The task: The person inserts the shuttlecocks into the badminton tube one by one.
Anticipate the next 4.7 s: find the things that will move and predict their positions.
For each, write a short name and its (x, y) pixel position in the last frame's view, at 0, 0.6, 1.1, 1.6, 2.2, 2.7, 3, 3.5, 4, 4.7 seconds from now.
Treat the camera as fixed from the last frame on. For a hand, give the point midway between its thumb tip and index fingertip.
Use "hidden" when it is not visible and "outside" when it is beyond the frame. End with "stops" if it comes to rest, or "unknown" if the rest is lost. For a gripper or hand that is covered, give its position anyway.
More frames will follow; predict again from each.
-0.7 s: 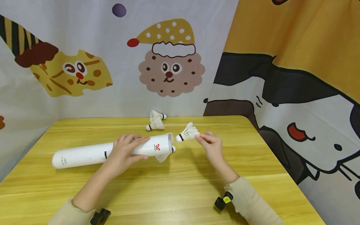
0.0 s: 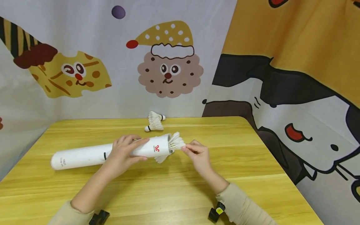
white badminton tube: (111, 153) (111, 153) (111, 152) (110, 152) (111, 153) (111, 153) (110, 153) (107, 151) (103, 149) (98, 147)
left hand: (148, 150) (148, 150) (148, 150) (147, 149) (147, 150) (148, 150) (147, 149) (143, 146) (138, 143) (133, 140)
right hand: (183, 148) (177, 150) (173, 151) (170, 150) (166, 147) (167, 148) (170, 146) (174, 141) (176, 140) (176, 136)

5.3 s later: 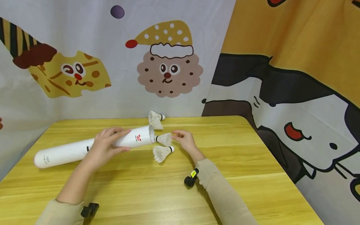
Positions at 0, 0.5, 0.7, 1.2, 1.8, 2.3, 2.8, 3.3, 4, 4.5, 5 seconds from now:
white feather shuttlecock: (164, 139) (163, 140) (163, 139) (166, 139) (169, 135) (166, 135) (160, 138) (157, 140) (157, 140) (155, 140) hidden
right hand: (172, 135) (171, 137) (171, 137) (175, 135) (179, 131) (176, 129) (168, 132) (161, 137) (158, 138) (157, 139) (155, 139)

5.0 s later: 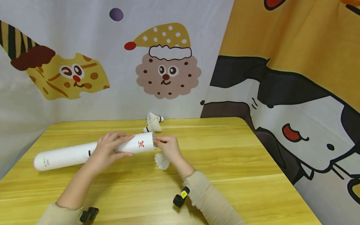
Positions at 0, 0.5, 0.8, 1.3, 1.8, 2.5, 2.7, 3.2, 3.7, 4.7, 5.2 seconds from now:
white feather shuttlecock: (163, 161) (163, 161) (163, 161) (163, 161) (164, 159) (163, 160) (164, 159) (165, 156) (171, 156) (173, 150) (171, 142)
right hand: (153, 140) (153, 142) (154, 140) (162, 144) (166, 153) (165, 160) (167, 160) (171, 157) (176, 153) (179, 142) (180, 135)

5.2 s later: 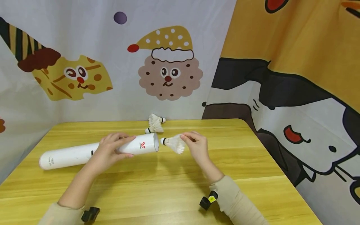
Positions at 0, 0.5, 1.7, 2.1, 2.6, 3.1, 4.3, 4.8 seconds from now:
white feather shuttlecock: (173, 143) (166, 143) (159, 145) (159, 145) (158, 145) (158, 144) hidden hidden
right hand: (182, 136) (173, 135) (161, 140) (160, 141) (158, 142) (157, 142) (158, 140) (165, 131)

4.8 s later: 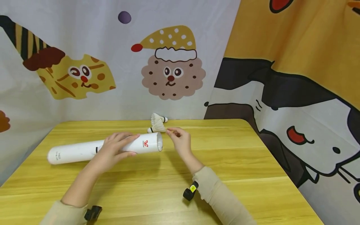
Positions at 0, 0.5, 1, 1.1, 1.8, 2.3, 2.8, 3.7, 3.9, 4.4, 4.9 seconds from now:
white feather shuttlecock: (157, 128) (157, 128) (157, 128) (157, 128) (156, 128) (157, 128) (161, 128) (173, 126) (175, 129) (174, 135) (166, 138)
right hand: (168, 130) (167, 128) (166, 128) (166, 128) (165, 129) (164, 130) (169, 130) (183, 131) (185, 134) (184, 141) (174, 145)

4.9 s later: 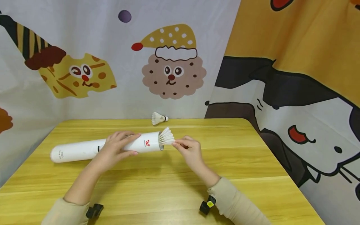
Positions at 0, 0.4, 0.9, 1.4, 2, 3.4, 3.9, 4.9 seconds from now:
left hand: (139, 145) (139, 144) (138, 144) (137, 144) (138, 144) (137, 145) (137, 147) (132, 148)
right hand: (174, 144) (166, 147) (163, 146) (160, 145) (158, 144) (166, 137) (169, 129) (163, 120)

